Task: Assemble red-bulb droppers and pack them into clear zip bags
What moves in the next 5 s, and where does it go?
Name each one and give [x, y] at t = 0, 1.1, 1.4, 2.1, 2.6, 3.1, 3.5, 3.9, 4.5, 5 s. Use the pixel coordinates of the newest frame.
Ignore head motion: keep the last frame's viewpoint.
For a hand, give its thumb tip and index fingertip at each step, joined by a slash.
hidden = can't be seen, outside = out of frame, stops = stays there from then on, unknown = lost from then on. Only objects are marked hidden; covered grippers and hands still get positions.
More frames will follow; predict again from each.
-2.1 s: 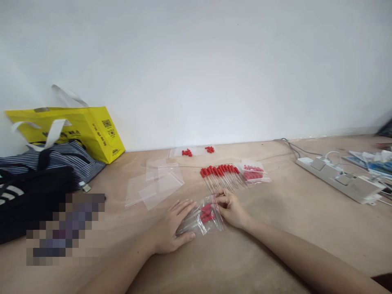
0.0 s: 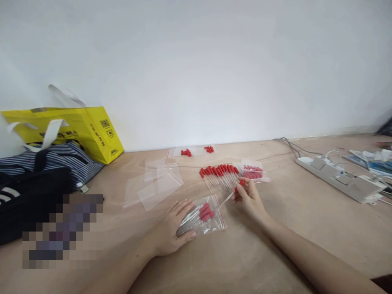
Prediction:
red-bulb dropper: [232, 194] [210, 214] [203, 215] [198, 218] hidden hidden hidden hidden hidden hidden
red-bulb dropper: hidden hidden hidden hidden [208, 177] [220, 170] [230, 195] [212, 208] [206, 215] [201, 217]
right hand: [237, 185]/[238, 181] [216, 225]/[214, 213] [211, 215]/[214, 218] [218, 199]/[216, 202] [202, 177]/[205, 176] [218, 171]/[219, 162] [229, 190]/[234, 183] [220, 199]/[222, 199] [215, 216]/[219, 211] [214, 220]/[214, 216]

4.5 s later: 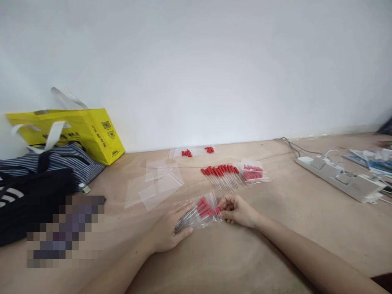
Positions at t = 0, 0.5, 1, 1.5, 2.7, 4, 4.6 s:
clear zip bag: [198, 213] [197, 215] [197, 216] [198, 216] [201, 194] [198, 194] [198, 197]
red-bulb dropper: [207, 215] [202, 217] [199, 219] [196, 221] hidden hidden hidden
left hand: [191, 229]/[197, 205] [192, 228]/[196, 205] [192, 229]/[196, 205] [190, 227]/[196, 206] [189, 209]/[191, 210] [193, 210]/[197, 210] [189, 212]/[188, 213]
right hand: [216, 216]/[220, 211] [215, 220]/[214, 216] [213, 224]/[214, 222] [210, 221]/[214, 223] [216, 206]/[214, 207] [214, 207]/[211, 210] [214, 204]/[212, 208]

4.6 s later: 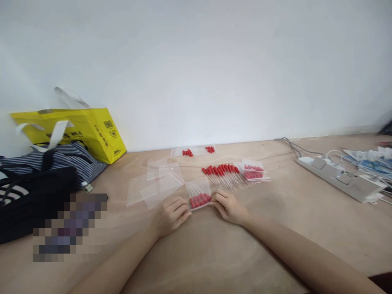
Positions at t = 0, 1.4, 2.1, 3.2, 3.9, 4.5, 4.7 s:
clear zip bag: [199, 195] [253, 165] [256, 163] stops
clear zip bag: [162, 189] [174, 191] [189, 205] [197, 212] [199, 211] [205, 210] [205, 210]
red-bulb dropper: hidden hidden [225, 176] [223, 190] [206, 211] stops
left hand: [190, 211]/[189, 212] [182, 205]/[182, 194] [193, 218]/[192, 200] [193, 224]/[196, 204] [197, 225]/[197, 204] [191, 228]/[196, 207] [191, 228]/[195, 210]
right hand: [214, 203]/[212, 207] [237, 174]/[234, 174] [220, 176]/[223, 177] [224, 185]/[229, 181] [216, 210]/[214, 208] [215, 207]/[214, 207] [214, 208]/[219, 210]

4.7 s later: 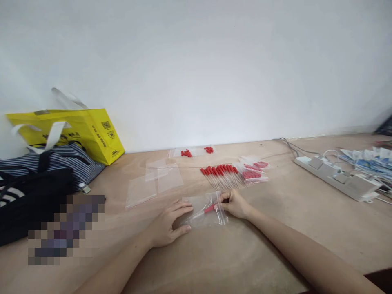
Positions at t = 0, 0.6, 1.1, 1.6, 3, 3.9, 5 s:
red-bulb dropper: hidden [223, 175] [230, 176] [223, 200] [202, 213] [202, 213] hidden
red-bulb dropper: hidden hidden hidden hidden [214, 174] hidden [210, 219]
right hand: [213, 209]/[218, 210] [219, 176]/[219, 173] [226, 175]/[229, 158] [231, 187]/[228, 186] [208, 170]/[210, 167] unknown

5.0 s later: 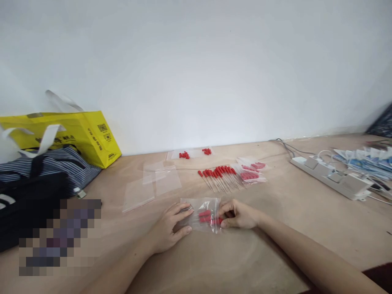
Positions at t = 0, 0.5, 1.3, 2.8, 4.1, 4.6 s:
clear zip bag: [200, 215] [198, 212] [199, 209] [201, 209] [201, 208] [202, 206]
red-bulb dropper: [209, 221] [204, 218] [202, 216] stops
red-bulb dropper: hidden hidden hidden [230, 189] [210, 198] [211, 200]
left hand: [189, 228]/[195, 212] [190, 226]/[193, 207] [184, 220]/[190, 209] [185, 221]/[192, 212] [185, 219]/[191, 206] [185, 220]/[189, 204]
right hand: [220, 229]/[215, 225] [215, 221]/[212, 221] [210, 212]/[217, 213] [232, 184]/[236, 180] [212, 198]/[214, 200] [213, 200]/[215, 198]

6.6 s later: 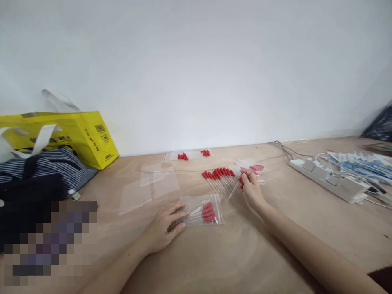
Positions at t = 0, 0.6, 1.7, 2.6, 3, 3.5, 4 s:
clear zip bag: [202, 211] [202, 211] [200, 209] [202, 212] [198, 212] [200, 200] [196, 199]
red-bulb dropper: [236, 187] [216, 198] [200, 203] hidden hidden hidden hidden
left hand: [183, 225]/[190, 214] [183, 225]/[191, 214] [183, 224]/[190, 210] [179, 207]/[185, 195] [193, 246]/[196, 232] [187, 215]/[190, 217] [184, 212]/[189, 216]
right hand: [242, 175]/[240, 175] [225, 188]/[230, 188] [210, 201]/[211, 207] [225, 211]/[214, 206] [219, 222]/[212, 222] [214, 212]/[208, 212] [213, 209]/[213, 211]

